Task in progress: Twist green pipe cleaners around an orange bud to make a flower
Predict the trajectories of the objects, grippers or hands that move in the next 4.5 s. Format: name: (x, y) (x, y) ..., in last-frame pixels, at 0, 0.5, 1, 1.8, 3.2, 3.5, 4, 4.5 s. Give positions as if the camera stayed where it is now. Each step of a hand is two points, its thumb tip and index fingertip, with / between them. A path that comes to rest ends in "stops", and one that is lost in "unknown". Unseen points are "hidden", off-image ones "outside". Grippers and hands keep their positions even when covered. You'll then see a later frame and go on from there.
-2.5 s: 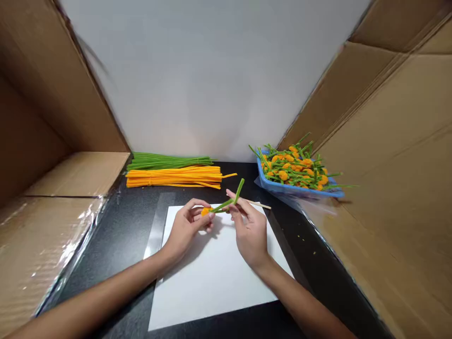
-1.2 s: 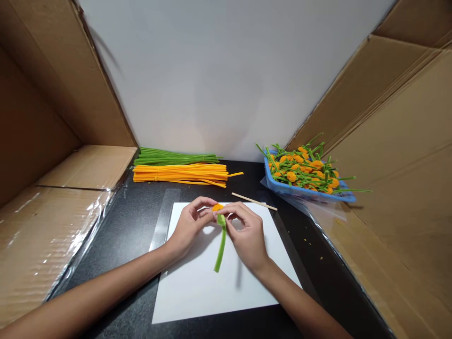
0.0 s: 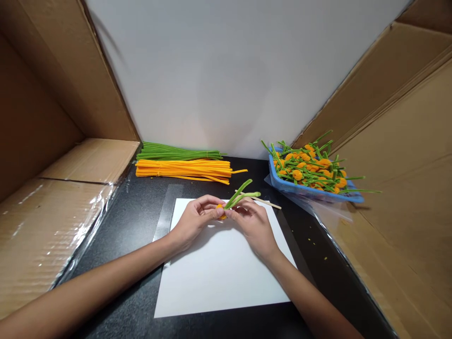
left hand: (224, 210)/(224, 205) (225, 212)/(222, 206) (227, 214)/(223, 211) (228, 215)/(221, 204) (228, 214)/(219, 193) (226, 213)/(222, 197) (226, 210)/(222, 206) (228, 211)/(224, 209)

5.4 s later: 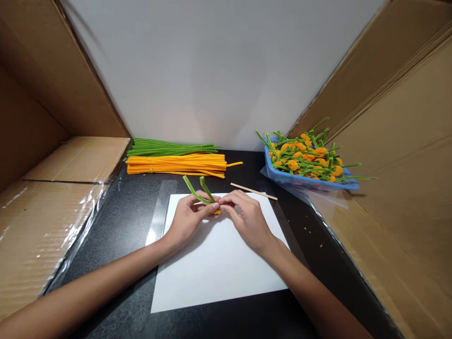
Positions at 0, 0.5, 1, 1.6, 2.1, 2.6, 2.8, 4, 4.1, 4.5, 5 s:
orange pipe cleaner flower with green stems: (213, 203) (214, 206) (220, 202) (223, 207) (218, 209) (217, 206) (217, 206) (220, 202) (220, 202) (219, 202) (213, 199)
left hand: (220, 205)/(218, 202) (220, 207)/(210, 194) (217, 200)/(214, 198) (211, 213)/(223, 208) (214, 211)/(215, 214) (219, 207)/(213, 206) (217, 210)/(212, 207) (218, 203)/(216, 205) (216, 203)/(215, 206) (215, 201)/(214, 203) (214, 196)/(209, 191)
right hand: (223, 204)/(219, 208) (222, 205)/(219, 205) (226, 202)/(223, 203) (224, 203)/(228, 206) (219, 204)/(223, 208) (219, 205)/(222, 207) (216, 213)/(220, 206) (221, 201)/(222, 200) (221, 201)/(220, 201) (221, 201)/(221, 203) (216, 205)/(211, 201)

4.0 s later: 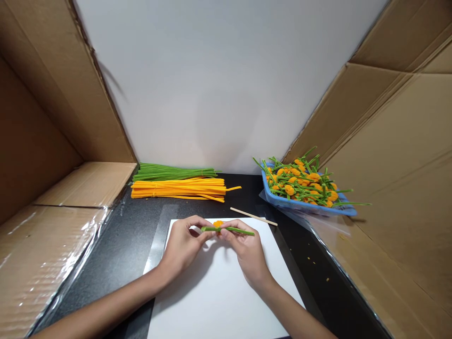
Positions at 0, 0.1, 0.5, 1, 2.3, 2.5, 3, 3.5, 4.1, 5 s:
left hand: (217, 230)/(215, 232) (215, 230)/(214, 233) (215, 228)/(214, 230) (213, 223)/(209, 218) (222, 234)/(222, 217) (218, 227)/(217, 217) (213, 228)/(218, 213) (216, 228)/(216, 223) (217, 225)/(219, 229) (217, 228)/(217, 227)
right hand: (220, 229)/(221, 227) (220, 229)/(220, 228) (220, 228)/(220, 229) (215, 232)/(210, 228) (226, 223)/(225, 217) (224, 225)/(224, 222) (226, 225)/(223, 217) (226, 225)/(225, 219) (226, 227)/(225, 231) (225, 231)/(219, 231)

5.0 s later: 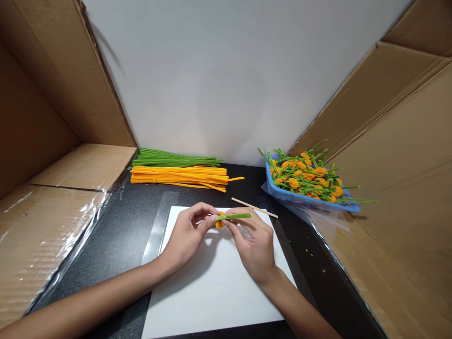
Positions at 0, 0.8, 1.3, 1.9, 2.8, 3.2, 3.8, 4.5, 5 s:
left hand: (219, 217)/(219, 216) (220, 220)/(225, 208) (210, 229)/(226, 234) (216, 228)/(228, 230) (228, 228)/(224, 225) (226, 224)/(221, 225) (225, 224)/(224, 214) (225, 225)/(223, 222) (224, 222)/(222, 217)
right hand: (228, 220)/(222, 220) (229, 216)/(227, 214) (228, 219)/(224, 218) (232, 220)/(229, 216) (229, 226)/(226, 222) (231, 225)/(226, 217) (230, 225)/(227, 218) (231, 224)/(228, 223) (246, 211)/(231, 221)

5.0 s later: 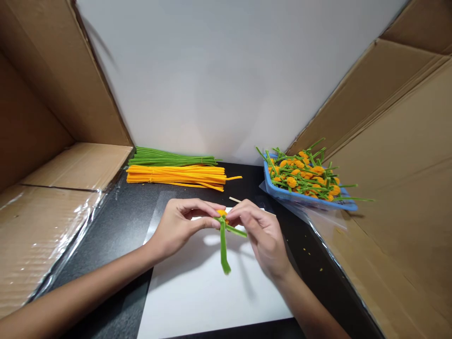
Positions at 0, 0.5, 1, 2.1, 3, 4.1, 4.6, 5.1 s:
orange pipe cleaner flower with green stems: (222, 221) (225, 226) (224, 224) (225, 226) (218, 217) (214, 207) (218, 213) (221, 216)
left hand: (220, 222)/(218, 217) (224, 228)/(224, 224) (221, 228)/(221, 225) (218, 230)/(224, 224) (215, 214)/(213, 214) (214, 214)/(216, 204) (218, 214)/(221, 206) (221, 218)/(225, 205)
right hand: (243, 211)/(228, 221) (227, 221)/(227, 223) (227, 218)/(226, 221) (223, 219)/(225, 219) (222, 221)/(221, 220) (226, 228)/(214, 215) (226, 228)/(219, 223) (230, 232)/(222, 225)

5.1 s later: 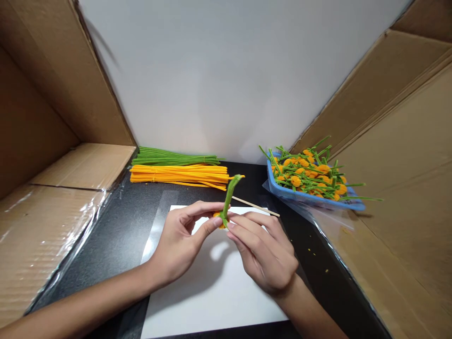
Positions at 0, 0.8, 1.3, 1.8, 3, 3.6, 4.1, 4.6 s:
orange pipe cleaner flower with green stems: (224, 216) (217, 206) (223, 216) (224, 221) (224, 215) (227, 221) (226, 221) (225, 216)
left hand: (224, 218)/(228, 205) (218, 209)/(218, 197) (221, 211)/(223, 210) (223, 222)/(226, 222) (216, 221)/(223, 220) (214, 227)/(229, 224) (218, 230)/(227, 233) (223, 219)/(224, 214)
right hand: (233, 232)/(225, 225) (227, 229)/(219, 223) (234, 222)/(232, 219) (227, 224)/(227, 224) (228, 218)/(230, 221) (226, 221)/(233, 224) (226, 220)/(231, 222) (228, 215)/(227, 214)

